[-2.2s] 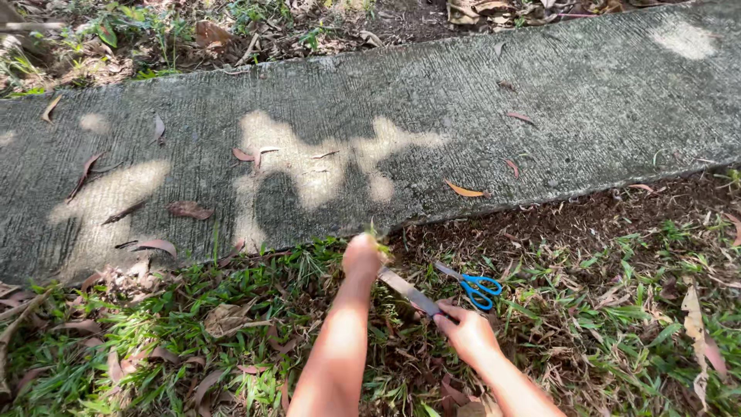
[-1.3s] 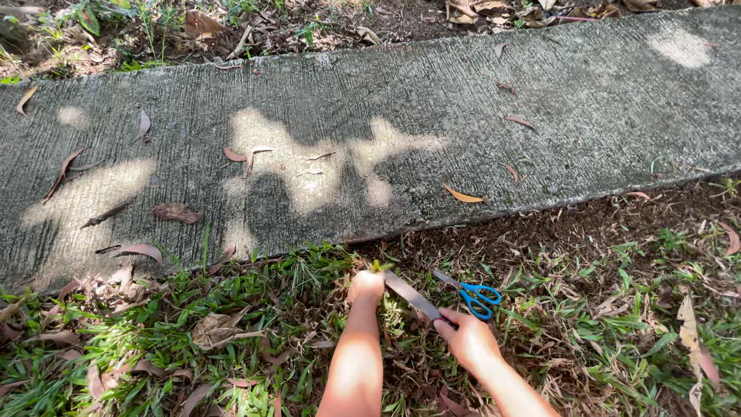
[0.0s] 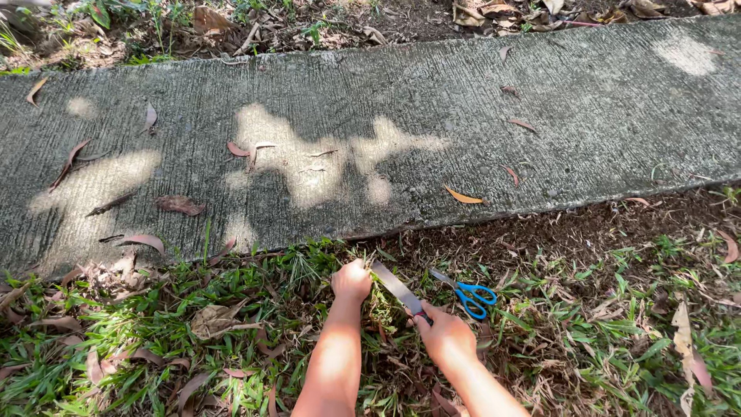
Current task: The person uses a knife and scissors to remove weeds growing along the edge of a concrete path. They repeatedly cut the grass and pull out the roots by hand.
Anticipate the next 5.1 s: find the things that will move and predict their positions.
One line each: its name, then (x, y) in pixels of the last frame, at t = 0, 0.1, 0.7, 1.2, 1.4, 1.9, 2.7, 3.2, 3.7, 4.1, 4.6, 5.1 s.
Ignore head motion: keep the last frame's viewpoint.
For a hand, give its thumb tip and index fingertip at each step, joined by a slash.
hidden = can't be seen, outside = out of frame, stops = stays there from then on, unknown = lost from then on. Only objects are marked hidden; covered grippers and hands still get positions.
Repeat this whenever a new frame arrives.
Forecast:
knife with dark handle: (402, 293) (397, 295) (389, 303) (385, 286) (381, 292) (387, 286) (383, 280) (389, 288) (389, 308) (380, 289) (386, 296) (386, 291)
clump of grass with roots: (368, 265) (364, 264) (362, 262) (324, 261) (344, 270) (344, 270) (344, 270) (352, 260) (358, 259) (349, 264) (358, 266) (360, 262)
left hand: (365, 273)/(361, 272) (360, 271)/(357, 269) (357, 271)/(357, 267) (313, 260)/(308, 261) (322, 269)/(320, 264) (339, 265)/(347, 241) (345, 278)/(345, 271) (343, 266)/(338, 261) (352, 264)/(350, 265) (328, 260)/(335, 246) (344, 261)/(337, 247) (345, 260)/(347, 267)
right hand: (417, 318)/(425, 304) (419, 317)/(420, 310) (402, 323)/(401, 318) (400, 313)/(406, 297) (395, 313)/(400, 297) (400, 308)/(406, 291) (400, 303)/(405, 287) (408, 311)/(413, 294) (402, 317)/(399, 317) (393, 314)/(393, 300) (401, 317)/(398, 301) (395, 309)/(397, 290)

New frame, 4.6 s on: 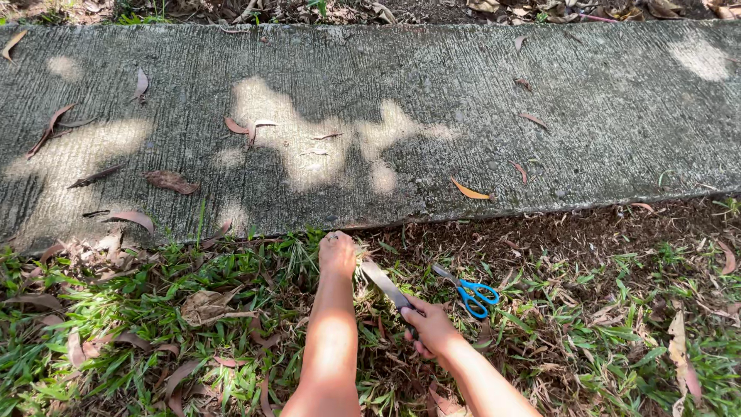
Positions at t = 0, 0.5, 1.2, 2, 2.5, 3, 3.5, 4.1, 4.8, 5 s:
knife with dark handle: (390, 290) (391, 284) (382, 296) (380, 283) (391, 281) (378, 274) (382, 282) (379, 280) (386, 288) (387, 288)
clump of grass with roots: (360, 255) (363, 252) (355, 251) (351, 250) (366, 254) (353, 251) (343, 249) (304, 263) (358, 256) (358, 255)
left hand: (346, 249)/(340, 234) (348, 248)/(349, 255) (338, 254)/(341, 252) (335, 244)/(341, 230) (355, 248)/(348, 246) (338, 252)/(341, 252) (340, 244)/(340, 251) (308, 255)/(306, 250) (340, 256)/(333, 249) (341, 253)/(337, 257)
right hand: (405, 312)/(402, 295) (399, 303)/(401, 283) (393, 327)/(399, 301) (392, 311)/(396, 293) (403, 300)/(407, 279) (406, 313)/(396, 278) (395, 310)/(396, 290) (397, 305)/(395, 286) (401, 312)/(402, 287) (399, 311)/(399, 290)

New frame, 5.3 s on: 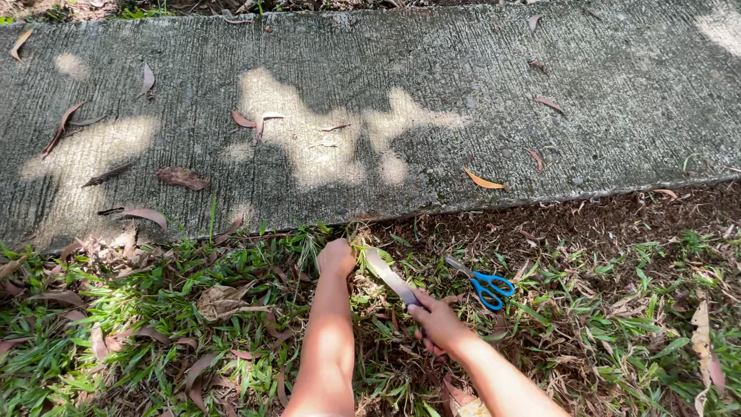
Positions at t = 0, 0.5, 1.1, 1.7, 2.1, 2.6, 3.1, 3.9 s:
knife with dark handle: (395, 283) (385, 271) (387, 292) (403, 257) (389, 244) hidden hidden (417, 259)
clump of grass with roots: (360, 248) (354, 254) (327, 248) hidden hidden hidden hidden hidden
left hand: (350, 253)/(346, 252) (348, 250)/(348, 251) (315, 246)/(321, 246) (361, 251)/(364, 236) (363, 252)/(365, 228) (358, 248)/(357, 249) (348, 262)/(349, 264) (316, 280)/(314, 271)
right hand: (411, 309)/(410, 288) (399, 299)/(402, 272) (410, 318)/(409, 295) (427, 271)/(422, 267) (406, 258)/(408, 262) (391, 274)/(396, 263) (392, 258)/(394, 256) (442, 270)/(436, 254)

